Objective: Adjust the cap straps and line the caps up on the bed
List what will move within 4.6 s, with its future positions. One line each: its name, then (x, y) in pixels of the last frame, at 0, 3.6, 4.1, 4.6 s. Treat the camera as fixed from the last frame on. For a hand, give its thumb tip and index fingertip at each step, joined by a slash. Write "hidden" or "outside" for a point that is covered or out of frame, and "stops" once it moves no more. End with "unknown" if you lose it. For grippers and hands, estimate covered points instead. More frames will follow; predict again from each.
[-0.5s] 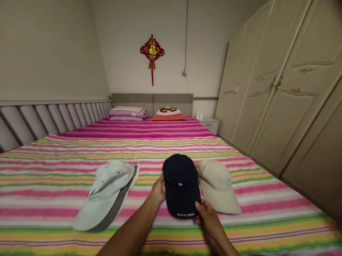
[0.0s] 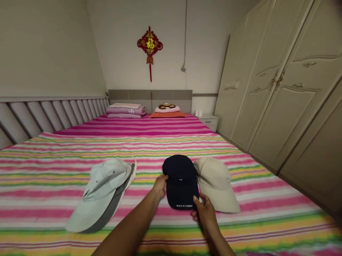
white baseball cap with dark logo: (99, 191) (73, 193) (71, 186) (105, 186)
left hand: (171, 176)/(170, 175) (52, 229)/(51, 236) (50, 218)/(46, 216) (100, 232)/(98, 211)

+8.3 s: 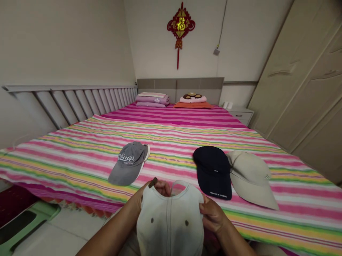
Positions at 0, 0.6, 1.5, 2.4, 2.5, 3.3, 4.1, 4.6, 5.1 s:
white baseball cap with dark logo: (170, 222) (181, 226) (187, 240) (186, 239) (183, 234) (172, 230) (178, 234) stops
right hand: (199, 208)/(186, 197) (212, 203)/(201, 202) (205, 197)/(204, 195) (191, 184)/(190, 194) (196, 180)/(190, 189) (194, 188)/(192, 197) (189, 191)/(193, 201) stops

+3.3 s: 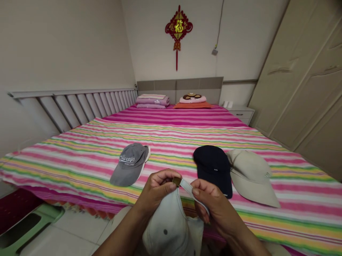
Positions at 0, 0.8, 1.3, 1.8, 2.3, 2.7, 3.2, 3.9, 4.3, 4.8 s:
white baseball cap with dark logo: (171, 228) (177, 231) (177, 232) (177, 233) (175, 233) (175, 235) (175, 238) stops
left hand: (176, 186)/(178, 177) (181, 192)/(185, 184) (181, 194)/(185, 184) (182, 195)/(186, 186) (180, 196)/(181, 186) (181, 197)/(181, 187) (182, 199)/(180, 189) (176, 196)/(176, 188) (178, 197)/(177, 188) (173, 194)/(179, 187)
right hand: (192, 187)/(191, 195) (187, 189)/(191, 200) (186, 189)/(192, 200) (187, 190)/(193, 200) (184, 189)/(188, 200) (185, 195)/(191, 194) (185, 194)/(187, 205) (182, 193)/(188, 203) (182, 191)/(185, 203) (181, 193)/(185, 200)

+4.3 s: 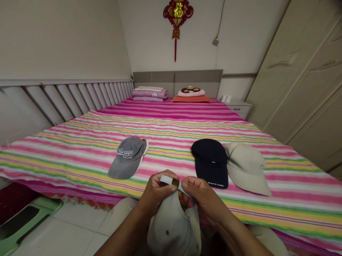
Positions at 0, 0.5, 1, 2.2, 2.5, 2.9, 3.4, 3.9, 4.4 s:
white baseball cap with dark logo: (174, 227) (174, 226) (174, 227) (174, 225) (174, 224) (176, 222) (180, 217) (175, 215) (181, 209)
left hand: (177, 188)/(177, 180) (173, 186)/(178, 179) (177, 186)/(176, 185) (177, 185)/(177, 183) (175, 179)/(173, 186) (170, 176)/(164, 183) (168, 175)/(165, 180) (167, 172)/(163, 179) (152, 176)/(165, 176)
right hand: (181, 182)/(184, 193) (180, 184)/(185, 191) (182, 181)/(184, 189) (181, 181)/(183, 185) (180, 179)/(182, 184) (190, 179)/(192, 189) (193, 172)/(196, 183) (195, 177)/(190, 182) (197, 164)/(194, 163)

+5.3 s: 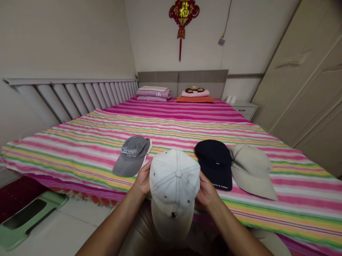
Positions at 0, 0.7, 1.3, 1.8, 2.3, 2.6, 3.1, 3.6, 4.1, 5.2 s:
white baseball cap with dark logo: (174, 191) (175, 196) (174, 167) (178, 158) (177, 155) (180, 158) (182, 160) stops
left hand: (156, 162)/(163, 160) (159, 174)/(166, 176) (162, 151)/(167, 152) (167, 150)/(169, 152) (167, 147)/(170, 148) (170, 146)/(173, 148) (173, 148)/(173, 150) unknown
right hand: (195, 165)/(185, 165) (195, 174)/(189, 171) (190, 175)/(188, 175) (190, 171)/(192, 166) (189, 159)/(189, 157) (191, 165)/(191, 161) (192, 173)/(192, 167) (191, 178)/(191, 171) (192, 172)/(193, 168) (191, 163)/(190, 161)

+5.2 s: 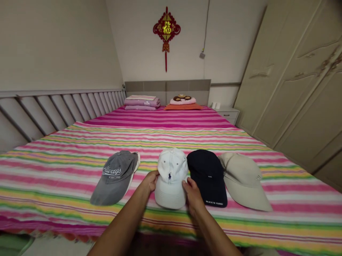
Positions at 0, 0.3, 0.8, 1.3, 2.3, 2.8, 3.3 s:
left hand: (164, 173)/(167, 171) (167, 174)/(169, 172) (161, 183)/(158, 175) (169, 211)/(162, 185) (161, 208)/(158, 191) (157, 202)/(157, 190) (98, 199)/(94, 201)
right hand: (183, 180)/(182, 176) (182, 193)/(185, 183) (176, 208)/(184, 190) (177, 210)/(181, 193) (180, 220)/(181, 204) (178, 222)/(176, 205) (181, 225)/(181, 206)

